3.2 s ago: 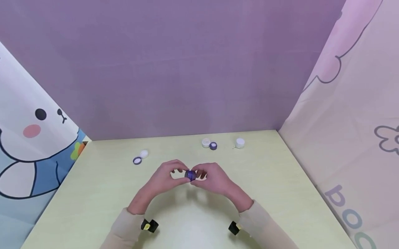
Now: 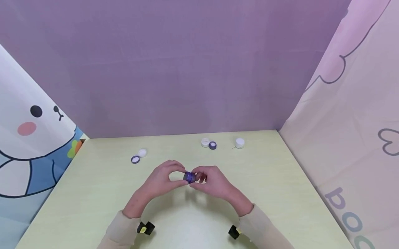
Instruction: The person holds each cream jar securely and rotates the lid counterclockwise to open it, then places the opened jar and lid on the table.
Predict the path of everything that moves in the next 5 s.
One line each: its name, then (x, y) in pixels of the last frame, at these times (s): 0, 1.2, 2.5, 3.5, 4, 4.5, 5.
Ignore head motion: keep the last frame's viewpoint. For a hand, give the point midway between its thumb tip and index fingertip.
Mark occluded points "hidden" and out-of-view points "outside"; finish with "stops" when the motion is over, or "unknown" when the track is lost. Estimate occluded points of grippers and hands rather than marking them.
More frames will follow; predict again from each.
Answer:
purple jar lid: (186, 177) (186, 177) (176, 177) (156, 177) (145, 170) (140, 167) (134, 166)
left hand: (186, 179) (186, 179) (176, 178) (157, 178) (145, 172) (140, 169) (133, 167)

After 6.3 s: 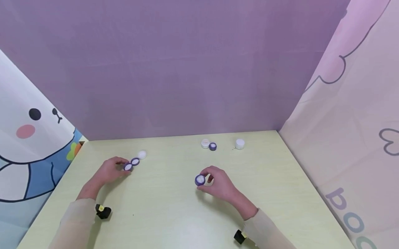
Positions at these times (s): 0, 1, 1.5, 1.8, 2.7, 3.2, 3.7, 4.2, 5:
purple cream jar: (200, 180) (202, 179) (203, 175) (204, 170) (208, 155) (208, 151) stops
left hand: (127, 168) (128, 168) (128, 167) (128, 165) (153, 174) (167, 176) (177, 174) stops
right hand: (197, 183) (200, 182) (201, 178) (202, 173) (206, 157) (206, 153) stops

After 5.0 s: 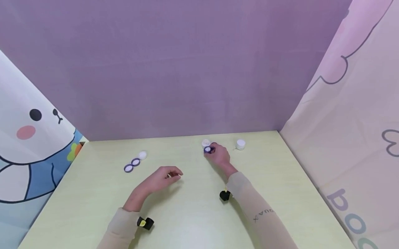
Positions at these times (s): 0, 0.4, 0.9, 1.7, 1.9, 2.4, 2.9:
left hand: (180, 176) (180, 177) (182, 181) (171, 188) (170, 188) stops
right hand: (205, 152) (205, 151) (206, 152) (219, 155) (224, 154) (239, 154) (247, 154)

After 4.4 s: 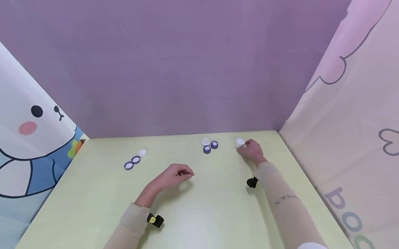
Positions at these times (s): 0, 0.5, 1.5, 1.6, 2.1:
white cream jar with lid: (240, 142) (240, 143) (239, 145) (238, 147) (227, 157)
left hand: (191, 176) (192, 176) (181, 182) (180, 183) (182, 180)
right hand: (241, 147) (239, 146) (237, 148) (236, 150) (225, 160)

